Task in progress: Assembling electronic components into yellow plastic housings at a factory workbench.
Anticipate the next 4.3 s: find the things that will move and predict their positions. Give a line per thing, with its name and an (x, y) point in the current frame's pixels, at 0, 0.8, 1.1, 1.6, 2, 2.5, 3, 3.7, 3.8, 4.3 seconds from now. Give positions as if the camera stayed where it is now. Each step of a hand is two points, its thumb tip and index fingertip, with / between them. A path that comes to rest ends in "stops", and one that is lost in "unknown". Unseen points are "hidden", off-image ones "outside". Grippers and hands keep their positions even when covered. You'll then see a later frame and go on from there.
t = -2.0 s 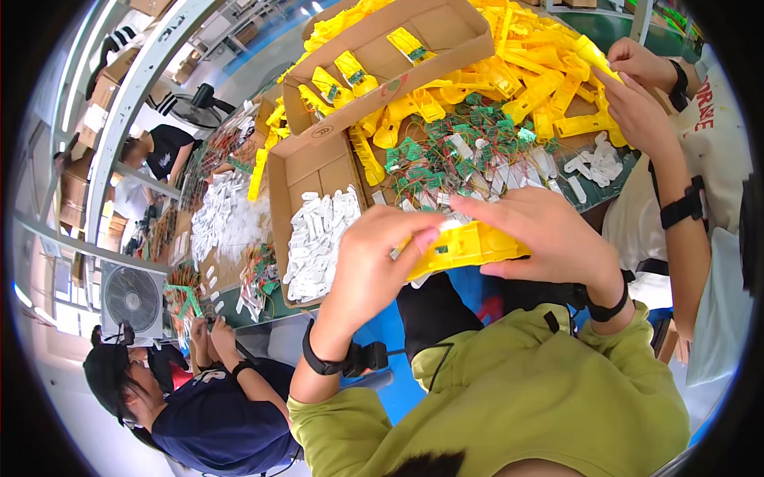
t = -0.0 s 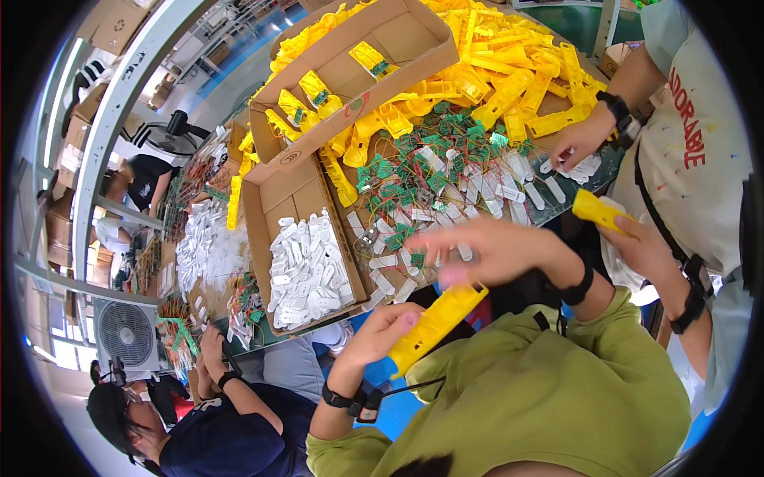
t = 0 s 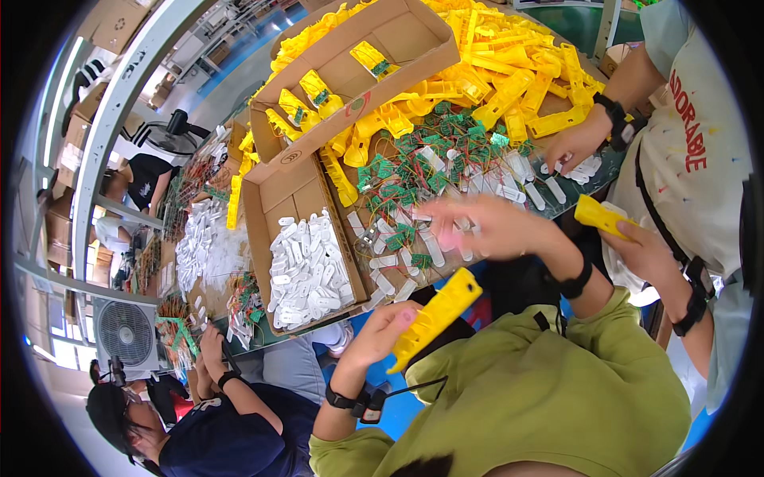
yellow plastic housing: (434, 318) (398, 282) (369, 251) (318, 233) (321, 261) (349, 341) (366, 220) (373, 218) (371, 217) (427, 184)
green circuit board with wires and white tab: hidden (454, 98) (451, 35) (405, 235) (454, 289) (464, 272) (430, 311) (407, 289) (409, 289) (430, 252)
small white plastic piece: hidden hidden hidden (340, 313) (350, 332) (369, 320) (387, 307) (383, 295) (382, 295) (403, 239)
left hand: (410, 313)/(423, 313) (379, 298)/(401, 277) (388, 283)/(386, 262) (409, 290)/(376, 246) (440, 316)/(412, 273) (457, 290)/(417, 267) (303, 301)/(414, 229) (326, 259)/(405, 206) (330, 255)/(410, 198) (390, 271)/(379, 238)
right hand: (451, 238)/(426, 206) (466, 97)/(465, 92) (462, 42)/(459, 34) (434, 242)/(421, 228) (465, 293)/(480, 277) (482, 277)/(503, 273) (451, 326)/(485, 315) (432, 293)/(461, 283) (434, 290)/(451, 272) (449, 263)/(411, 230)

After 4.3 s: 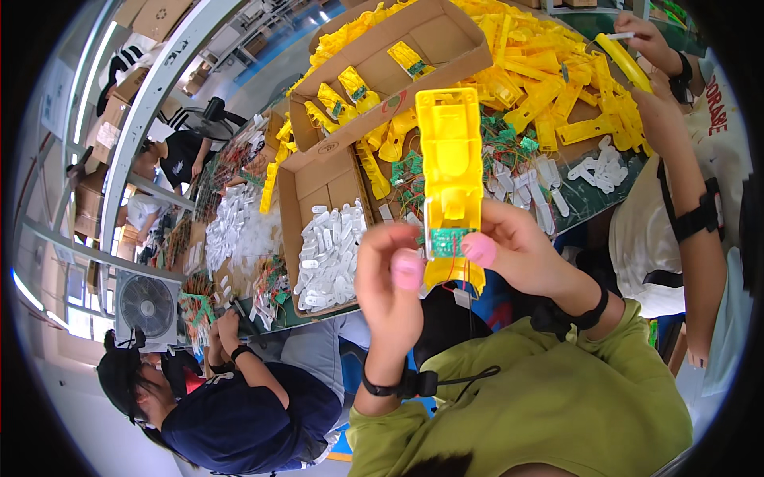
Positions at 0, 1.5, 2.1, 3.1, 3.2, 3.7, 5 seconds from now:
yellow plastic housing: (451, 179) (423, 213) (434, 211) (407, 196) (410, 199) (435, 233) (353, 82)
green circuit board with wires and white tab: (451, 242) (452, 282) (459, 271) (432, 242) (435, 246) hidden hidden
small white plastic piece: (427, 229) (414, 272) (433, 256) (409, 242) (412, 246) (424, 272) hidden
left hand: (413, 257)/(405, 227) (446, 280)/(437, 247) (439, 277)/(427, 263) (431, 244)/(415, 227) (436, 249)/(419, 231) (440, 268)/(420, 256) (340, 66)/(339, 78)
right hand: (467, 252)/(435, 221) (466, 289)/(440, 252) (480, 273)/(453, 231) (568, 265)/(481, 229) (542, 251)/(476, 233) (475, 203)/(471, 235) (510, 222)/(494, 225)

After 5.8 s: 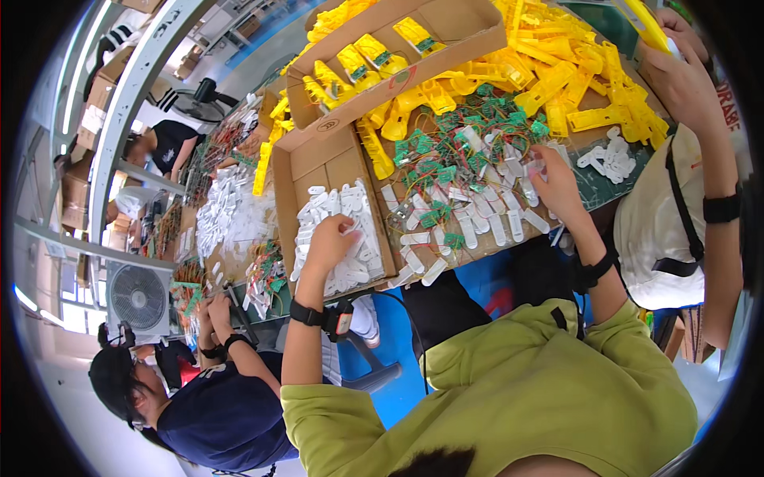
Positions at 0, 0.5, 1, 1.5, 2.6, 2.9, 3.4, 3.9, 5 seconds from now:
yellow plastic housing: (544, 87) (544, 87) (539, 83) (560, 83) (533, 157) (536, 162) (499, 206) (565, 243) (566, 286)
small white plastic piece: hidden (329, 223) (369, 208) (393, 202) (477, 195) (476, 196) (457, 233) hidden hidden
left hand: (356, 236)/(348, 224) (336, 225)/(334, 220) (366, 211)/(364, 205) (389, 201)/(383, 190) (481, 217)/(470, 191) (478, 217)/(471, 196) (479, 247)/(471, 221) (516, 247)/(510, 225) (527, 270)/(526, 254)
right hand: (532, 172)/(534, 150) (550, 104)/(558, 95) (540, 84)/(550, 89) (567, 81)/(567, 74) (520, 194)/(521, 152) (518, 202)/(524, 158) (496, 229)/(493, 191) (545, 259)/(543, 220) (636, 370)/(631, 384)

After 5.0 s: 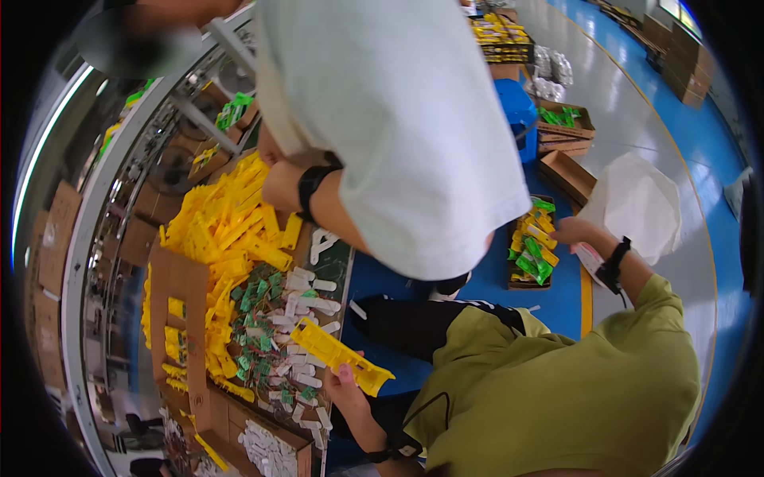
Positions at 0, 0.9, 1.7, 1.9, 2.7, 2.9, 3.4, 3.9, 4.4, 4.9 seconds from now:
yellow plastic housing: (340, 357) (325, 455) outside outside (275, 456) (274, 450) (259, 431) (277, 387) (284, 385) (284, 380)
green circuit board with wires and white tab: hidden hidden (265, 284) (270, 279) (214, 257) (191, 249) (286, 416) hidden hidden hidden
left hand: (339, 365)/(341, 352) (334, 460)/(332, 450) outside/(293, 469) outside (278, 458)/(280, 447) (279, 448)/(280, 441) (290, 427)/(271, 408) (309, 379)/(293, 358) (311, 363)/(295, 348) (315, 366)/(299, 353)
right hand: (552, 243)/(567, 248) (274, 358)/(271, 355) (270, 283)/(268, 278) (274, 278)/(271, 274) (218, 254)/(219, 247) (201, 249)/(201, 242) (293, 407)/(279, 399) (425, 360)/(425, 347) (609, 237)/(624, 234) (606, 243)/(610, 242)

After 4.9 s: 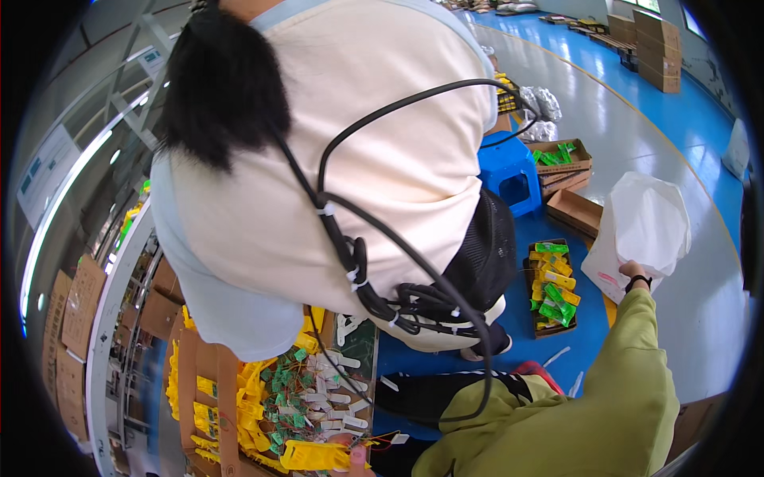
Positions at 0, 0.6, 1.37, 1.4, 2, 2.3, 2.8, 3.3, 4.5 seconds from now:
yellow plastic housing: (321, 456) (307, 444) (334, 462) (335, 464) (341, 471) (309, 476) outside outside outside
green circuit board with wires and white tab: hidden hidden (369, 452) (368, 452) (370, 462) (346, 467) (339, 462) (334, 455) (329, 459)
large white woven sack: (639, 233) (637, 231) (624, 237) stops
left hand: (351, 440)/(333, 430) (358, 423)/(338, 414) (367, 452)/(350, 447) (366, 454)/(351, 448) (372, 469)/(362, 460) outside/(336, 464) (339, 476)/(324, 466) (337, 465)/(321, 465) (332, 466)/(315, 466)
right hand: (616, 267)/(620, 264) (624, 267)/(625, 264) (519, 363)/(515, 353) (506, 374)/(501, 363) (378, 464)/(386, 456) (354, 463)/(365, 457) (341, 457)/(358, 451) (340, 452)/(357, 443) (336, 458)/(349, 452)

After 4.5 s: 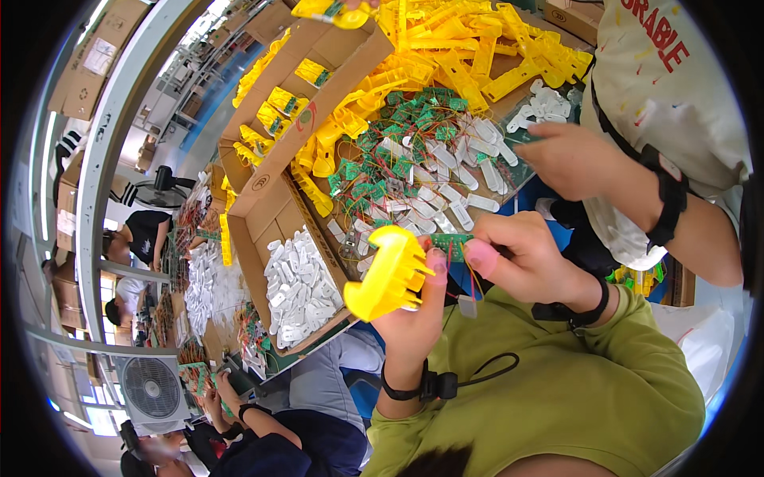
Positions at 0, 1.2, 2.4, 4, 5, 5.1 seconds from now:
yellow plastic housing: (389, 274) (394, 221) (440, 194) (490, 205) (465, 202) (460, 202)
green circuit board with wires and white tab: (451, 247) (424, 283) (445, 250) (493, 261) (481, 267) (477, 266)
left hand: (442, 259)/(417, 242) (358, 246)/(423, 222) (438, 268)/(425, 261) (468, 249)/(463, 247) (464, 277)/(465, 253) (460, 278)/(459, 252)
right hand: (470, 255)/(486, 259) (446, 289)/(460, 285) (465, 253)/(434, 232) (517, 276)/(497, 246) (498, 269)/(471, 239) (494, 270)/(464, 241)

